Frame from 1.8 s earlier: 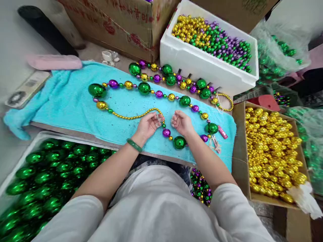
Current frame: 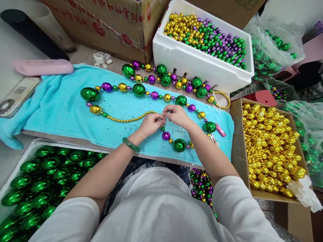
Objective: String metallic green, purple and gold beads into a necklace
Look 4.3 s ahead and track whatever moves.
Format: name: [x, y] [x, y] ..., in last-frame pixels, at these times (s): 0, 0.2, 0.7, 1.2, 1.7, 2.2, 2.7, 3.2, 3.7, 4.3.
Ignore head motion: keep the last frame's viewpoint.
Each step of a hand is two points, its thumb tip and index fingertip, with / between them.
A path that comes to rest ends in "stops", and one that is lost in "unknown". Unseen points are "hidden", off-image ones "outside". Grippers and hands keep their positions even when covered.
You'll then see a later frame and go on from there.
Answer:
left hand: [166, 121]/[165, 122] [165, 120]/[164, 121] [165, 121]/[164, 120] [162, 122]/[166, 123] [158, 118]/[161, 118] [159, 117]/[163, 117] [157, 118]/[155, 118] [157, 118]/[156, 119] [154, 119]/[153, 120] [158, 108]/[154, 110]
right hand: [163, 114]/[164, 116] [165, 123]/[164, 121] [165, 127]/[162, 129] [163, 120]/[162, 120] [160, 119]/[161, 122] [160, 119]/[162, 119] [172, 112]/[174, 113] [167, 124]/[165, 125] [178, 123]/[176, 123] [169, 109]/[173, 112]

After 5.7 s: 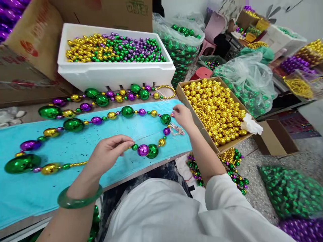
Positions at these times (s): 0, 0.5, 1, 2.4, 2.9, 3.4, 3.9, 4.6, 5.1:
small pink-handled scissors: [176, 130] [176, 130] [176, 130] [169, 133] [153, 145] [149, 144] [148, 143] [179, 122] [176, 122]
pink lighter: [173, 114] [177, 116] [184, 118] hidden [176, 119] stops
left hand: [135, 141]/[135, 143] [143, 128]/[140, 131] [139, 126]/[137, 128] [141, 129]/[140, 132] [145, 131]/[145, 134] [145, 132]/[145, 134] [146, 132]/[146, 135] [138, 131]/[138, 122] [140, 135]/[137, 121]
right hand: [174, 112]/[171, 112] [180, 116]/[180, 115] [185, 119]/[187, 116] [173, 125]/[170, 123] [153, 135]/[147, 138] [149, 139]/[145, 139] [146, 141]/[143, 140] [182, 119]/[182, 118] [178, 121]/[179, 121]

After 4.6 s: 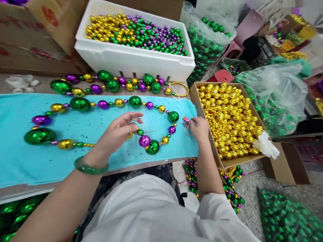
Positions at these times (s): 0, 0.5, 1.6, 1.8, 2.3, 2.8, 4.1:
green, purple and gold bead necklace: [103, 105] [104, 104] [94, 102] [97, 101] [100, 101] [101, 100] [90, 100]
pink lighter: [186, 120] [184, 122] [149, 121] [150, 122] [148, 123] [149, 124] [185, 115]
left hand: [141, 126]/[144, 116] [142, 131]/[143, 116] [143, 130]/[144, 118] [143, 130]/[143, 118] [145, 129]/[144, 118] [146, 129]/[145, 118] [141, 131]/[148, 122]
right hand: [190, 122]/[190, 120] [185, 123]/[186, 123] [156, 124]/[154, 125] [155, 120]/[153, 130] [148, 122]/[153, 132] [148, 122]/[153, 132] [184, 115]/[187, 115]

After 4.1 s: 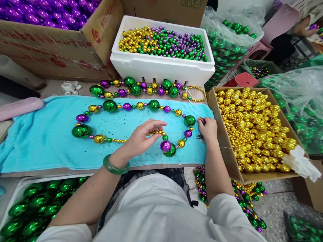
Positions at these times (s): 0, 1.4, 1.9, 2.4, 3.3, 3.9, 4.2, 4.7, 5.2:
green, purple and gold bead necklace: [127, 107] hidden hidden outside [268, 225] hidden hidden hidden hidden
thin white beading string: hidden hidden hidden hidden hidden [157, 126] [158, 129] [187, 142] [208, 166]
left hand: [160, 134]/[167, 126] [118, 56]/[111, 30] [198, 143]/[193, 132] [217, 178]/[201, 161] [181, 151]/[176, 148] [137, 141]/[138, 141] [134, 147]/[135, 143] [134, 148]/[134, 144] [136, 144]/[136, 141]

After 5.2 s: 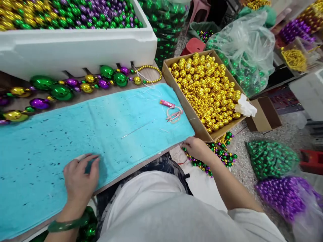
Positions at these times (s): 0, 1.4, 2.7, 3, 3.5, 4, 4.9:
long beading needle: [136, 130] [122, 115] [38, 125] [73, 124] [97, 126] [101, 126] [91, 128]
thin white beading string: [183, 143] [182, 119] [88, 117] [79, 123] [81, 127] [88, 128] hidden
left hand: [99, 158]/[98, 155] [116, 127]/[122, 128] [44, 135]/[59, 131] [77, 135]/[87, 131] [100, 138]/[108, 134] [102, 139]/[110, 135] [95, 138]/[101, 134]
right hand: [184, 145]/[184, 147] [136, 117]/[135, 118] [78, 104]/[80, 106] [66, 111]/[82, 114] [85, 119]/[96, 120] [89, 121]/[100, 121] unknown

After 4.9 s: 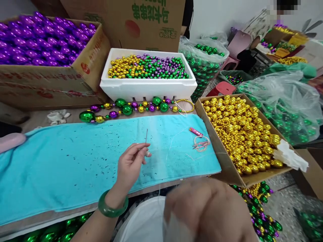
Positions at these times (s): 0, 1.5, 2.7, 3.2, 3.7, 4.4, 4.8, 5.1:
long beading needle: [146, 140] [154, 143] [155, 132] [163, 136] [171, 140] stops
thin white beading string: hidden [158, 159] [209, 117] [189, 133] [195, 141] stops
left hand: [147, 148]/[150, 146] [153, 150]/[157, 147] [149, 137]/[152, 133] [169, 140]/[171, 141] [163, 146]/[162, 145] [189, 156]/[186, 152] [188, 156]/[186, 154] [187, 157]/[185, 155]

